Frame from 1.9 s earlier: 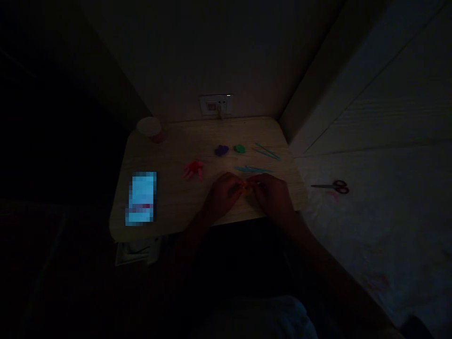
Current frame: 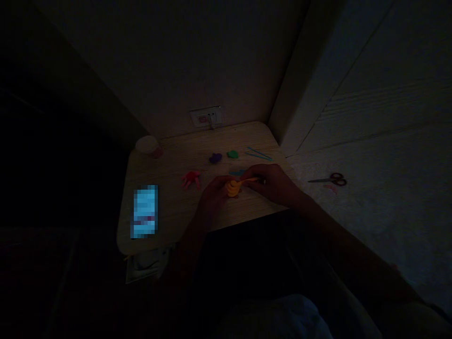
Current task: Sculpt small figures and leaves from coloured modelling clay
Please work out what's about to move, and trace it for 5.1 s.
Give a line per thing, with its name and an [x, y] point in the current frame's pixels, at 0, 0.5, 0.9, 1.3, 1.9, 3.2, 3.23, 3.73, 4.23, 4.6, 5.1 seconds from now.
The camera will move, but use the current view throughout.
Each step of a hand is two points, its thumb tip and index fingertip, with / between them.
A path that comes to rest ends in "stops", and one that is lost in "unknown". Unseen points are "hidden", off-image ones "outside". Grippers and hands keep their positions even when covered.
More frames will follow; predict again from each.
orange clay figure: [234, 187] [233, 188] [232, 190] [230, 186] [231, 189] [233, 190] [232, 190] [233, 190] [233, 193] [232, 197] [226, 196]
left hand: [231, 187]/[232, 180] [239, 187]/[235, 183] [236, 187]/[232, 184] [237, 189]/[230, 184] [239, 190]/[232, 185] [238, 191]/[233, 186] [237, 191]/[232, 186] [237, 192]/[231, 188] [236, 191]/[231, 188] [234, 189]/[233, 189] [221, 184]/[228, 189]
right hand: [244, 183]/[241, 183] [245, 183]/[241, 182] [239, 187]/[237, 186] [238, 179]/[243, 184] [243, 187]/[240, 189] [243, 186]/[244, 190] [243, 186]/[244, 187] [241, 183]/[244, 182] [245, 186]/[242, 189] [242, 189]/[239, 196] [244, 184]/[242, 184]

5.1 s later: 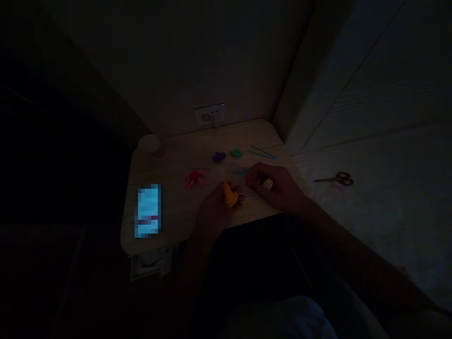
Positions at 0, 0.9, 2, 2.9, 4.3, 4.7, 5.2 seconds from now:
orange clay figure: [230, 196] [235, 195] [228, 192] [234, 192] [232, 187] [211, 182] [210, 177]
left hand: [225, 183]/[232, 188] [235, 187]/[238, 187] [236, 189]/[232, 186] [240, 192]/[240, 189] [231, 190]/[228, 182] [211, 184]/[203, 176] [207, 179]/[205, 175]
right hand: [249, 184]/[247, 183] [239, 194]/[237, 195] [240, 190]/[241, 187] [245, 190]/[241, 189] [230, 196]/[234, 192] [231, 190]/[232, 181] [240, 189]/[238, 189]

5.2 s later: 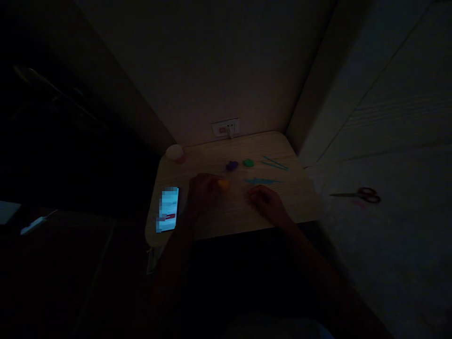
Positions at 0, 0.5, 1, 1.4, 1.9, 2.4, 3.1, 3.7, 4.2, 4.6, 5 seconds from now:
purple clay lump: [232, 166] [232, 166] [232, 166] [232, 166] [232, 166] [232, 166] [232, 166] [234, 166] [237, 173] [240, 179] [244, 186]
left hand: [221, 185]/[219, 181] [213, 186]/[212, 176] [205, 201]/[207, 198] [208, 200]/[212, 200] [208, 199]/[212, 200] [209, 200]/[213, 200] [207, 199]/[211, 199] [205, 199]/[209, 198] [205, 200]/[210, 199] [206, 201]/[210, 200] [215, 203]/[218, 202]
right hand: [250, 196]/[249, 196] [251, 197]/[250, 196] [251, 196]/[253, 196] [249, 197]/[251, 197] [243, 197]/[242, 199] [243, 195]/[242, 198] [245, 189]/[243, 189] [230, 164]/[233, 163] [245, 169]/[245, 171] [257, 163]/[263, 181] [241, 189]/[241, 182]

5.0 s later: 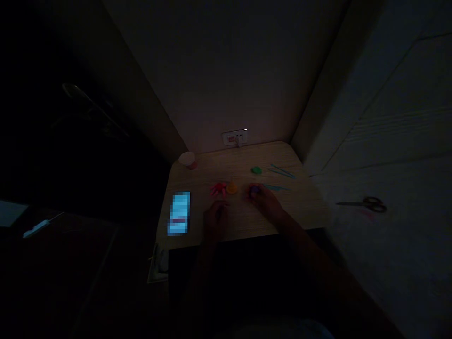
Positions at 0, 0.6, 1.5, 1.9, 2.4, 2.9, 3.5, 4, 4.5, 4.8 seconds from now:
green clay lump: [256, 170] [256, 170] [256, 170] [256, 170] [257, 172] [249, 204] [238, 213] [239, 210] [236, 208] [237, 213]
left hand: [226, 207]/[228, 206] [249, 213]/[244, 217] [240, 208]/[238, 222] [240, 209]/[239, 221] [232, 207]/[233, 221] [256, 216]/[250, 202] [241, 215]/[241, 205] [239, 211]/[237, 211] [236, 209]/[232, 224] [233, 207]/[237, 217]
right hand: [251, 194]/[250, 187] [241, 219]/[247, 210] [252, 194]/[249, 188] [255, 178]/[256, 173] [254, 171]/[253, 174] [239, 208]/[251, 212] [244, 214]/[248, 209] [236, 215]/[243, 206] [234, 212]/[237, 215] [237, 209]/[244, 218]

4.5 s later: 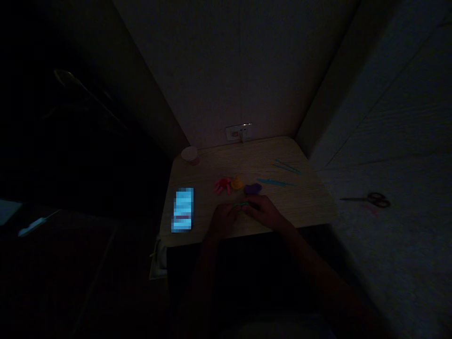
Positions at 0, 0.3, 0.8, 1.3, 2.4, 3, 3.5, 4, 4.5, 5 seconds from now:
left hand: [241, 205]/[237, 220] [239, 203]/[242, 213] [245, 210]/[244, 215] [242, 207]/[237, 222] [239, 207]/[238, 198] [244, 212]/[241, 205] [237, 210]/[239, 205] [248, 221]/[244, 204] [250, 219]/[249, 204] [241, 210]/[239, 208]
right hand: [240, 208]/[242, 211] [243, 205]/[250, 214] [242, 202]/[249, 216] [238, 211]/[242, 215] [250, 198]/[248, 198] [241, 210]/[239, 213] [238, 210]/[240, 211] [241, 209]/[241, 219] [239, 210]/[240, 219] [244, 201]/[247, 218]

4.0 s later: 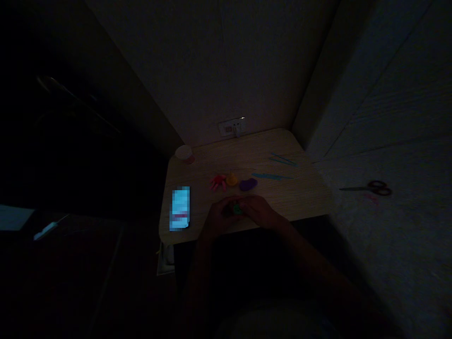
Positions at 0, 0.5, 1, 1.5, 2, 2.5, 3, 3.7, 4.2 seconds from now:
green clay lump: [237, 209] [237, 206] [237, 203] [239, 207] [238, 204] [236, 202] [236, 203] [228, 205] [232, 201]
left hand: [243, 216]/[240, 199] [245, 214]/[244, 199] [237, 205]/[235, 204] [236, 203]/[233, 214] [240, 207]/[238, 215] [230, 203]/[234, 208] [241, 210]/[234, 197] [235, 205]/[231, 206] [226, 201]/[232, 200]
right hand: [236, 205]/[237, 215] [235, 206]/[237, 215] [239, 197]/[243, 214] [229, 215]/[235, 211] [236, 205]/[244, 218] [240, 200]/[239, 202] [238, 201]/[239, 204] [233, 209]/[233, 209] [237, 203]/[235, 211]

